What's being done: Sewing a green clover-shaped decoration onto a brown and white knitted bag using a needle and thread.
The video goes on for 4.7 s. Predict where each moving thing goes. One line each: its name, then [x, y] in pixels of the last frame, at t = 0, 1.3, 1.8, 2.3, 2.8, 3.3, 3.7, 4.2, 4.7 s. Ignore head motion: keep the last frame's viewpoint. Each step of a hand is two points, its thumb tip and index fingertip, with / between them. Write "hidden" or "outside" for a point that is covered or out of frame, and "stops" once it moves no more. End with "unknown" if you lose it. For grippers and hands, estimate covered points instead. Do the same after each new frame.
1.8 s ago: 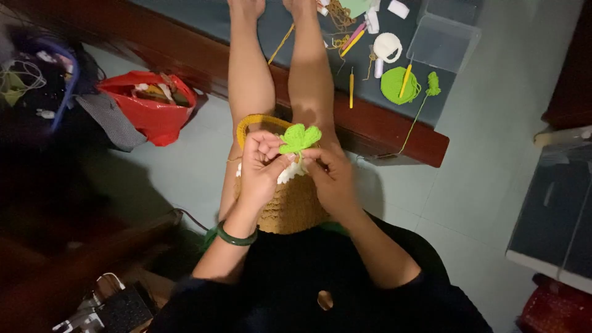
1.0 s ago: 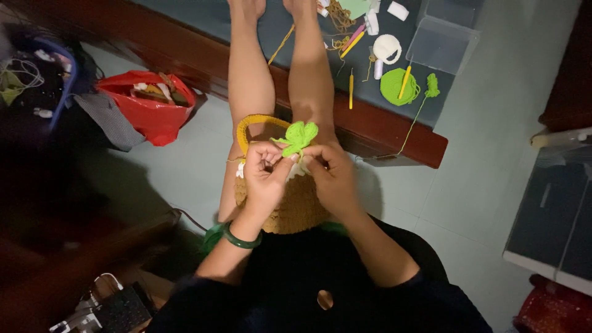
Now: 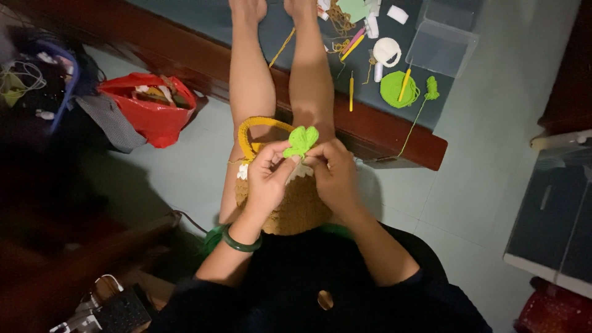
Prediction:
green crocheted clover: [302, 142] [299, 145] [299, 145] [299, 146] [310, 142] [305, 153] [309, 153] [307, 161] [307, 153]
sewing needle with green thread: hidden hidden hidden hidden hidden [312, 145] [330, 131] [341, 127] hidden
left hand: [297, 159]/[293, 142] [289, 145]/[291, 151] [286, 145]/[288, 151] [285, 145]/[289, 152] [300, 153]/[301, 146] [306, 152]/[306, 141] [305, 150]/[305, 142] [304, 155]/[305, 148] [304, 150]/[297, 119]
right hand: [303, 157]/[308, 160] [299, 160]/[303, 163] [298, 161]/[303, 167] [301, 160]/[305, 166] [306, 155]/[329, 151] [308, 146]/[312, 145] [349, 97]/[350, 100] [357, 91]/[356, 92] [308, 140]/[310, 140]

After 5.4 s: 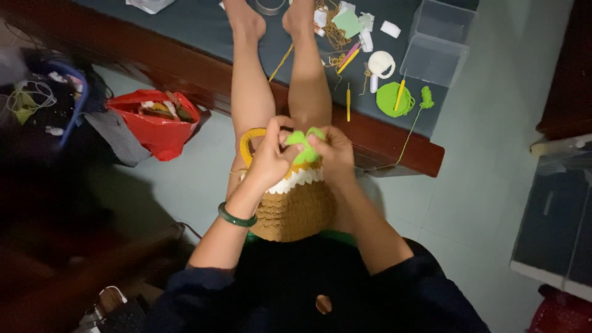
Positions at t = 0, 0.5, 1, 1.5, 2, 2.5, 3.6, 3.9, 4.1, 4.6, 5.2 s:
green crocheted clover: [305, 145] [314, 137] [314, 137] [312, 138] [309, 140] [308, 142] [305, 155] [307, 161] [307, 160] [293, 153] [291, 158]
brown, white and yellow knitted bag: [290, 200] [290, 200] [290, 200] [290, 200] [290, 200] [290, 200] [290, 200] [290, 200] [290, 200] [290, 200] [306, 200]
left hand: [298, 146]/[290, 125] [310, 148]/[304, 121] [310, 148]/[307, 135] [308, 146]/[300, 124] [301, 136]/[297, 123] [301, 139]/[296, 127] [304, 152]/[297, 133] [303, 158]/[314, 149] [304, 158]/[308, 153] [275, 156]/[284, 145] [280, 168]/[284, 166]
right hand: [309, 137]/[314, 137] [313, 137]/[316, 138] [317, 133]/[321, 132] [314, 136]/[317, 136] [305, 154]/[318, 153] [307, 147]/[315, 152] [362, 114]/[360, 110] [346, 127]/[345, 119] [323, 147]/[317, 143] [291, 166]/[286, 167] [318, 143]/[318, 131]

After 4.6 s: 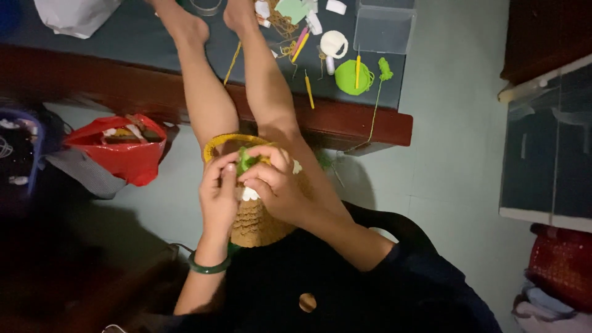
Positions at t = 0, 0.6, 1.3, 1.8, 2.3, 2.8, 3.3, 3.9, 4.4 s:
green crocheted clover: [246, 162] [252, 163] [241, 190] [242, 188] [245, 188] [252, 158] [233, 152] [226, 150] [217, 153]
brown, white and yellow knitted bag: [258, 213] [275, 203] [270, 215] [275, 212] [275, 213] [273, 201] [261, 199] stops
metal sewing needle: hidden hidden hidden hidden hidden [356, 47] [249, 152] hidden hidden
left hand: [231, 168]/[236, 155] [243, 177]/[246, 174] [233, 209]/[239, 208] [236, 209]/[240, 205] [238, 207]/[244, 205] [238, 175]/[243, 171] [221, 164]/[226, 163] [226, 164]/[219, 158] [214, 163]/[219, 163]
right hand: [243, 179]/[241, 179] [272, 144]/[269, 132] [375, 65]/[377, 53] [370, 67]/[372, 64] [373, 64]/[372, 63] [366, 53]/[365, 52] [257, 149]/[255, 145] [235, 151]/[237, 153] [223, 157]/[229, 162]

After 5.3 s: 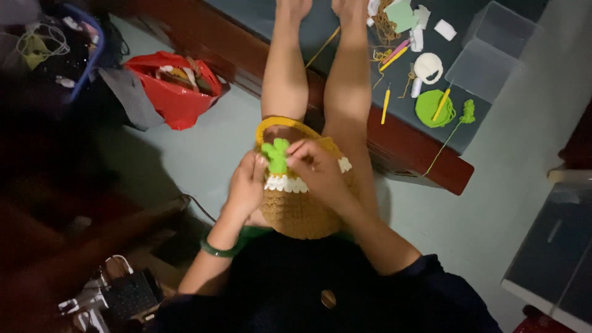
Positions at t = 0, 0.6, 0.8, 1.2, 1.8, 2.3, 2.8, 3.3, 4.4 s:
green crocheted clover: [277, 155] [273, 170] [275, 170] [274, 173] [272, 174] [272, 173] [271, 173] [271, 172] [304, 140]
brown, white and yellow knitted bag: [300, 199] [310, 198] [313, 198] [314, 201] [314, 201] [314, 200] [314, 200] [313, 199] [305, 194]
left hand: [259, 158]/[266, 164] [256, 181]/[262, 195] [260, 182]/[266, 195] [263, 181]/[261, 197] [261, 178]/[260, 193] [265, 187]/[262, 207] [264, 189]/[263, 208] [262, 189]/[263, 206] [270, 158]/[265, 158]
right hand: [287, 162]/[291, 165] [277, 191]/[283, 193] [276, 190]/[282, 193] [277, 189]/[284, 191] [278, 185]/[281, 189] [278, 185]/[281, 188] [277, 183]/[281, 184] [279, 180]/[280, 182] [296, 150]/[291, 154]

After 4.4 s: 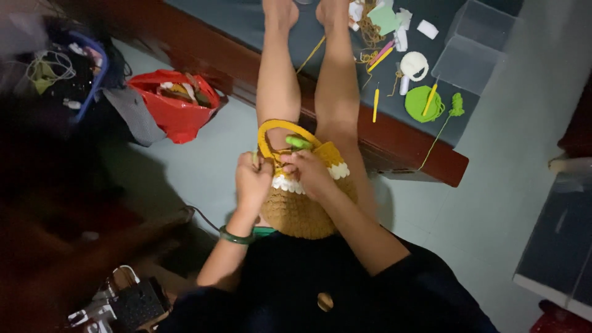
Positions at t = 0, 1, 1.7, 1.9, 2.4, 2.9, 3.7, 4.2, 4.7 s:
green crocheted clover: [298, 143] [297, 141] [301, 133] [307, 126] [290, 137] [300, 131] [313, 120] [304, 116] [303, 116]
sewing needle with green thread: [257, 155] [273, 123] [273, 120] [271, 113] [255, 120] [251, 133] [278, 91] [268, 97] [266, 108]
left hand: [266, 163]/[261, 163] [300, 139]/[279, 137] [298, 141]/[276, 137] [301, 133]/[279, 134] [282, 136]/[262, 129] [269, 141]/[257, 142] [302, 114]/[282, 110] [296, 113]/[276, 115] [293, 119]/[274, 116]
right hand: [290, 154]/[286, 158] [346, 148]/[346, 151] [307, 135]/[311, 139] [315, 123]/[317, 128] [308, 160]/[308, 160] [316, 171]/[318, 171] [322, 149]/[323, 147] [324, 163]/[327, 159] [317, 161]/[320, 160]

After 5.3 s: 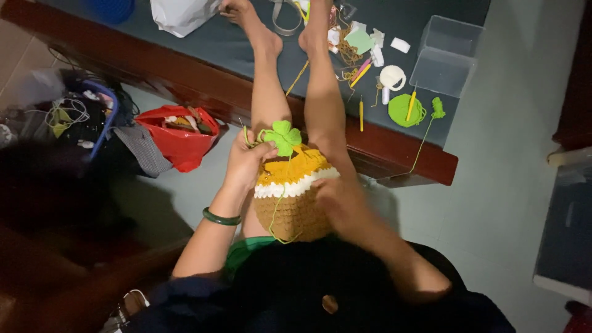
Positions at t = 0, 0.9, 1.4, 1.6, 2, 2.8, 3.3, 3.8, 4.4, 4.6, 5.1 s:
green crocheted clover: [283, 138] [294, 153] [291, 158] [293, 158] [295, 163] [296, 166] [296, 165] [317, 151] [305, 169] hidden hidden
brown, white and yellow knitted bag: [294, 196] [302, 208] stops
sewing needle with green thread: [242, 127] [254, 146] hidden hidden hidden [250, 150] [245, 147] [240, 144] [347, 127] [372, 123] [419, 116]
metal sewing needle: hidden hidden [297, 158] [299, 158] [301, 162] [302, 163] [303, 163] [371, 150] [432, 140] [445, 122] hidden
left hand: [274, 143]/[254, 140] [293, 164]/[268, 163] [286, 166]/[262, 165] [283, 161]/[262, 167] [282, 161]/[262, 170] [287, 166]/[262, 164] [284, 166]/[263, 167] [259, 146]/[251, 157] [341, 121]/[345, 123] [384, 121]/[383, 123] [409, 111]/[404, 97]
right hand: [316, 200]/[314, 203] [305, 148]/[303, 150] [298, 164]/[301, 165] [299, 162]/[302, 163] [300, 166]/[302, 169] [300, 164]/[305, 171] [301, 163]/[304, 171] [328, 147]/[330, 147] [439, 138]/[436, 139] [440, 127]/[440, 128] [446, 131]/[443, 128]

